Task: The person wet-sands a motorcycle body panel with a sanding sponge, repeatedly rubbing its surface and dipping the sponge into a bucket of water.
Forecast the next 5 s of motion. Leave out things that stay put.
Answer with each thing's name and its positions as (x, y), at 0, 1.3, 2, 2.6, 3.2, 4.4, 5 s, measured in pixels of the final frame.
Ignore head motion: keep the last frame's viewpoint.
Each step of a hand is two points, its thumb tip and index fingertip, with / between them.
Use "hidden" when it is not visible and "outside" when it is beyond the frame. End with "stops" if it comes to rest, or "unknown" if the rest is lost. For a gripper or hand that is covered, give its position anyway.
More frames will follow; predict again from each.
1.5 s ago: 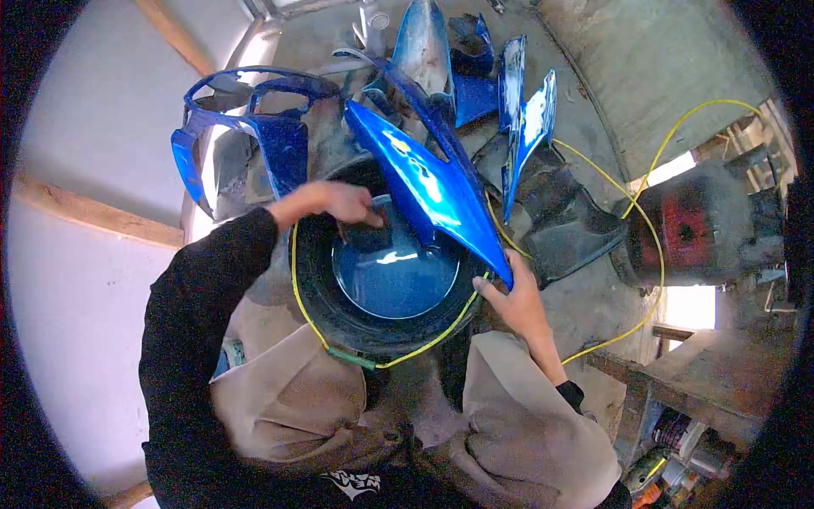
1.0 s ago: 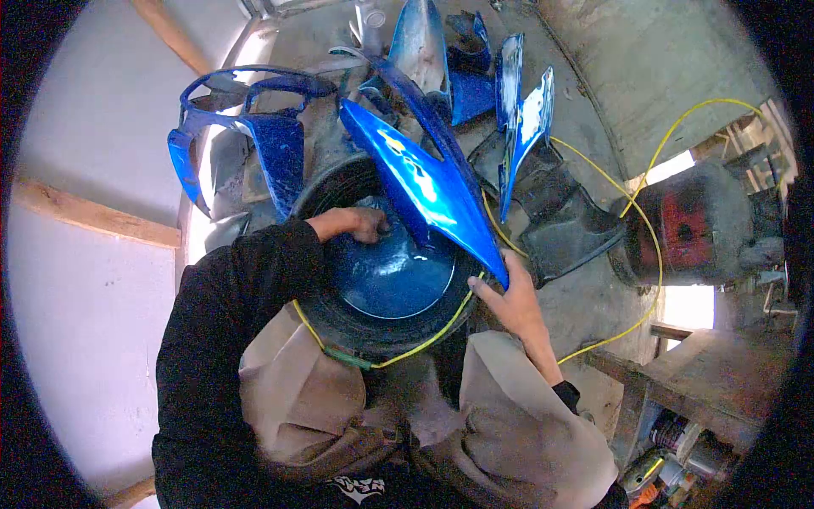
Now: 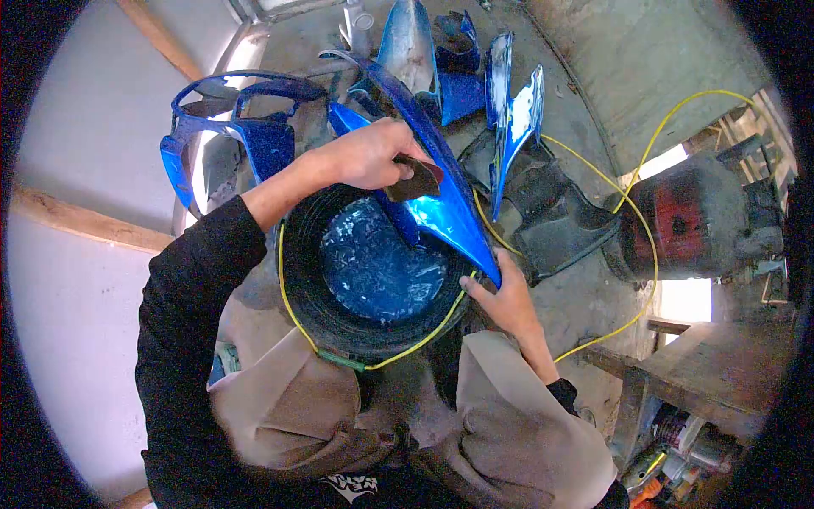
sanding sponge: (413, 182) (422, 199) (396, 151) (451, 205) (442, 227) (436, 229) (450, 193)
left hand: (407, 178)/(438, 172) (392, 217)/(437, 196) (385, 179)/(418, 151) (427, 226)/(464, 199) (414, 234)/(449, 214) (410, 240)/(450, 220) (437, 220)/(461, 187)

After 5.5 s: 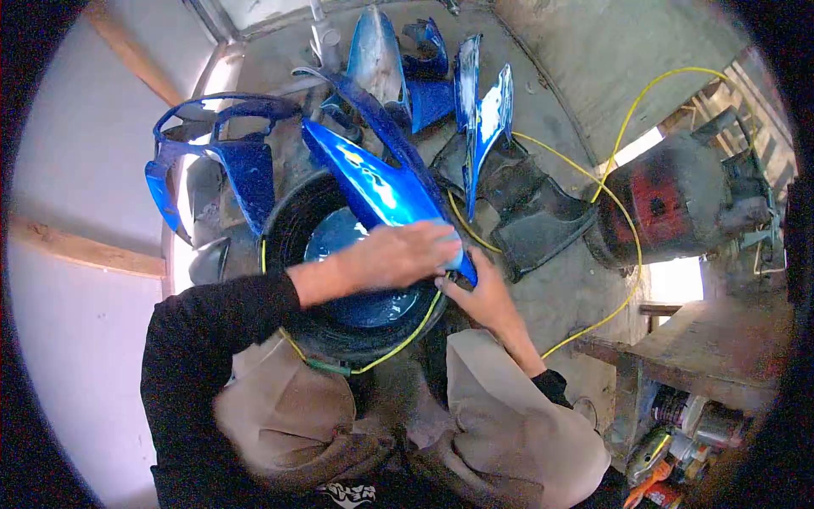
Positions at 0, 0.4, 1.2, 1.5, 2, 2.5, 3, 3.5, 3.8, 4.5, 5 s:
sanding sponge: (448, 249) (445, 231) (413, 169) (426, 199) (422, 187) (458, 250) (420, 184) (420, 186) (408, 170) (397, 177) (403, 189)
left hand: (435, 264)/(458, 247) (431, 245)/(447, 226) (412, 188)/(421, 169) (422, 218)/(432, 197) (422, 205)/(427, 186) (450, 265)/(462, 246) (417, 200)/(423, 181) (417, 204)/(422, 183) (412, 193)/(413, 178) (397, 200)/(405, 180) (396, 215)/(412, 186)

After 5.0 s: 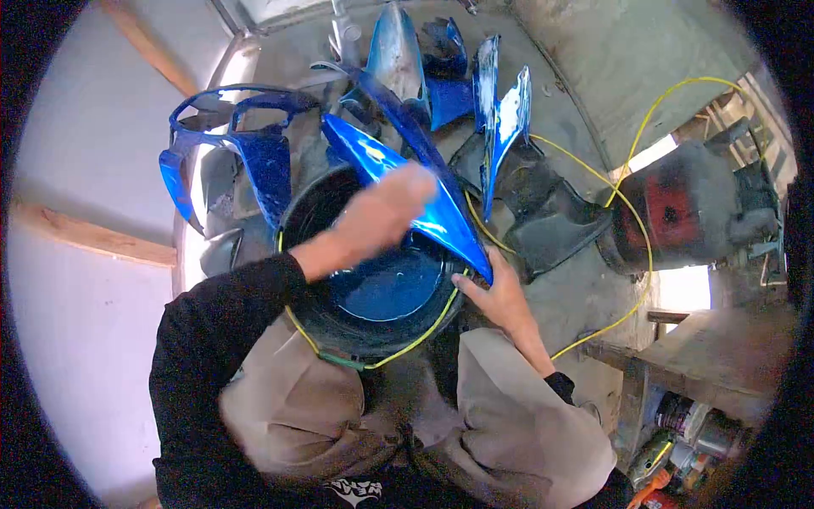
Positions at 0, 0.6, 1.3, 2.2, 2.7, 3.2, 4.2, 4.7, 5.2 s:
sanding sponge: (425, 186) (443, 234) (358, 130) (429, 179) (461, 254) (425, 166) (350, 134) (356, 131) (376, 139)
left hand: (417, 211)/(434, 183) (422, 238)/(443, 213) (363, 137)/(365, 120) (427, 202)/(432, 178) (446, 259)/(467, 238) (419, 191)/(434, 168) (354, 150)/(358, 125) (362, 144)/(365, 123) (377, 156)/(386, 134)

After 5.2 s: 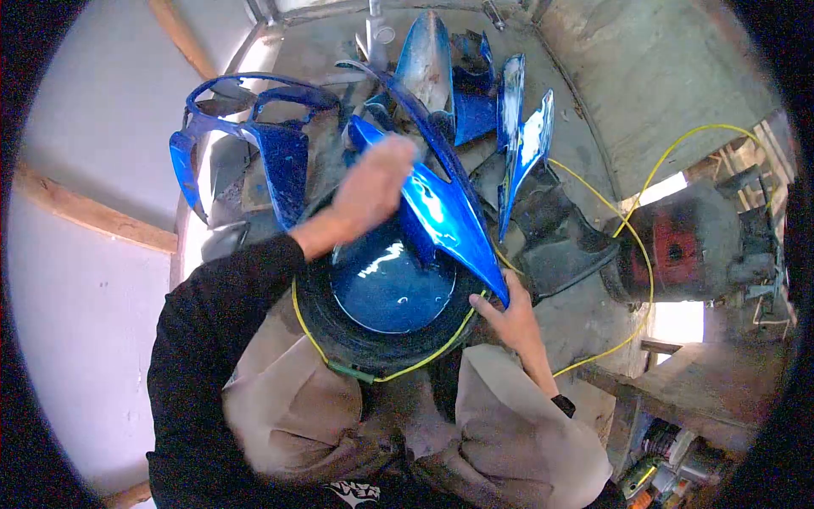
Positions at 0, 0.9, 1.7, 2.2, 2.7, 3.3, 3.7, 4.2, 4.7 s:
sanding sponge: (408, 150) (395, 139) (475, 264) (478, 272) (481, 272) (458, 215) (478, 276) (469, 257) (476, 270)
left hand: (407, 168)/(419, 147) (393, 150)/(400, 129) (451, 258)/(475, 233) (453, 286)/(485, 266) (459, 282)/(488, 262) (438, 238)/(463, 218) (459, 289)/(488, 265) (454, 282)/(482, 261) (455, 291)/(485, 266)

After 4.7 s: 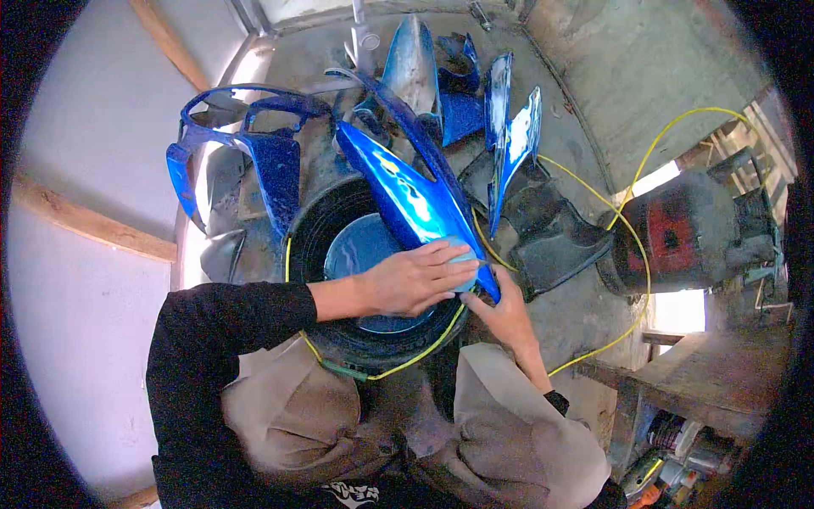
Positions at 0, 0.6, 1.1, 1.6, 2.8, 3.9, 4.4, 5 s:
sanding sponge: (463, 266) (434, 200) (425, 185) (418, 170) (464, 273) (444, 217) (425, 194) (395, 157)
left hand: (443, 287)/(471, 261) (422, 223)/(441, 202) (416, 207)/(434, 182) (410, 195)/(429, 169) (443, 296)/(475, 279) (426, 242)/(453, 218) (408, 217)/(429, 194) (399, 193)/(414, 162)

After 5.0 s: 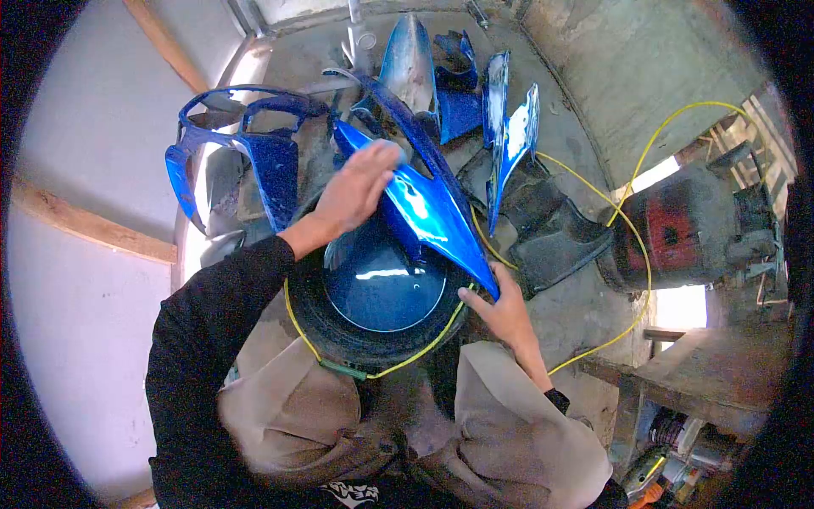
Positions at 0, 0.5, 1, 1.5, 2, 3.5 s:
sanding sponge: (392, 155) (361, 134) (361, 134) (370, 144) (369, 147) (453, 212)
left hand: (397, 191)/(411, 160) (373, 161)/(381, 137) (362, 147)/(366, 125) (370, 156)/(376, 137) (370, 163)/(375, 144) (436, 236)/(458, 208)

